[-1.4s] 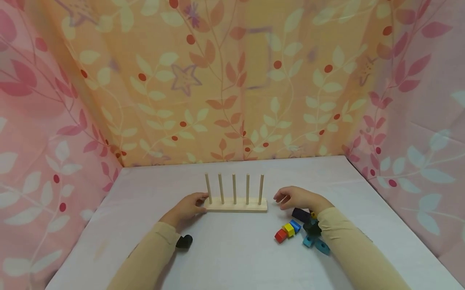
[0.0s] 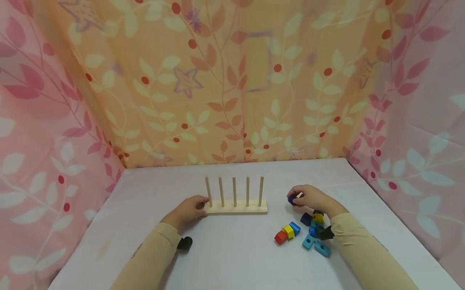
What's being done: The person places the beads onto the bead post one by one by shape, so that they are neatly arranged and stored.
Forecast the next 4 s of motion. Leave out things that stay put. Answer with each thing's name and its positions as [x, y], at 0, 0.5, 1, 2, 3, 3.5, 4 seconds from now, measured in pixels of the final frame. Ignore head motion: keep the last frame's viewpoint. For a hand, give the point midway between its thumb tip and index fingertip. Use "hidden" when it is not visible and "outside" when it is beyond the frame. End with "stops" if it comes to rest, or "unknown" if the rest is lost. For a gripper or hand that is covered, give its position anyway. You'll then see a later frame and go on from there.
purple cube bead: [292, 199] [289, 171] [274, 160] [226, 165] [203, 174] [205, 178] [207, 185]
right hand: [289, 201] [286, 174] [272, 162] [225, 167] [201, 175] [203, 179] [209, 179]

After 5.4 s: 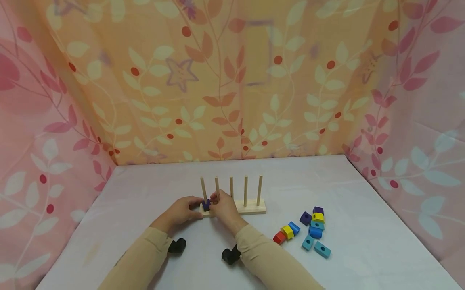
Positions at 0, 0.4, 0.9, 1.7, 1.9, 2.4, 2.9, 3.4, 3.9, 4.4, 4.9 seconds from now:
purple cube bead: [306, 217] [306, 217] [306, 217] [306, 217] [306, 217] [306, 217] [306, 217] [305, 219] [304, 220] [299, 209] [283, 184]
right hand: [209, 204] [212, 199] [220, 194] [280, 191] [294, 195] [306, 210] [304, 214] [304, 219] [304, 222] [300, 212] [285, 186]

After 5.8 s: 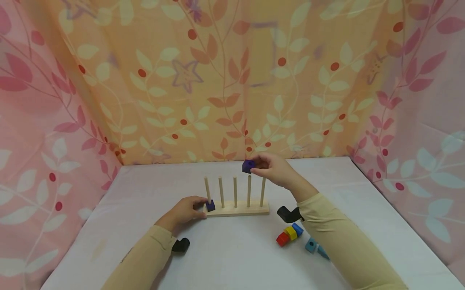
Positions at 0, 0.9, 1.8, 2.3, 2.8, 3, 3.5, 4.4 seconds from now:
purple cube bead: [248, 166] [212, 171] [206, 175] [205, 177] [206, 184] [207, 189] [209, 199] [209, 201]
right hand: [248, 168] [210, 172] [205, 178] [205, 177] [208, 182] [209, 187] [210, 200] [214, 199]

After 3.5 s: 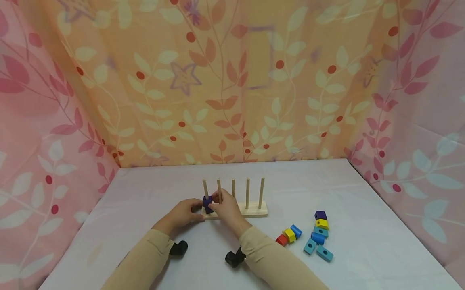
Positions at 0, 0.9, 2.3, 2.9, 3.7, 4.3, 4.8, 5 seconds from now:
right hand: [209, 202] [213, 201] [277, 196] [315, 201] [319, 210] [318, 215] [320, 219] [318, 213]

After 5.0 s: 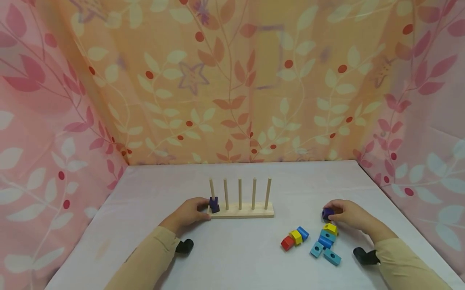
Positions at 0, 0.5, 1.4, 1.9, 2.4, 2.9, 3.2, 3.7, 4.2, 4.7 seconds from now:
purple cube bead: [328, 213] [312, 191] [259, 169] [229, 170] [214, 173] [211, 175] [211, 175] [212, 175] [211, 181] [212, 189]
right hand: [326, 216] [310, 190] [259, 169] [229, 172] [213, 173] [209, 175] [210, 178] [209, 178] [211, 179] [213, 186]

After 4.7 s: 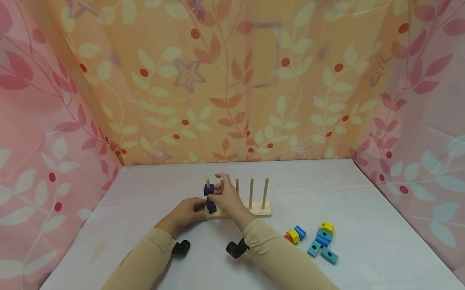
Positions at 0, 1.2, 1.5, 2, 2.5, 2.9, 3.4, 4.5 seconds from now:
right hand: [210, 186] [211, 197] [214, 195] [223, 197] [249, 203] [276, 208] [288, 232] [291, 236]

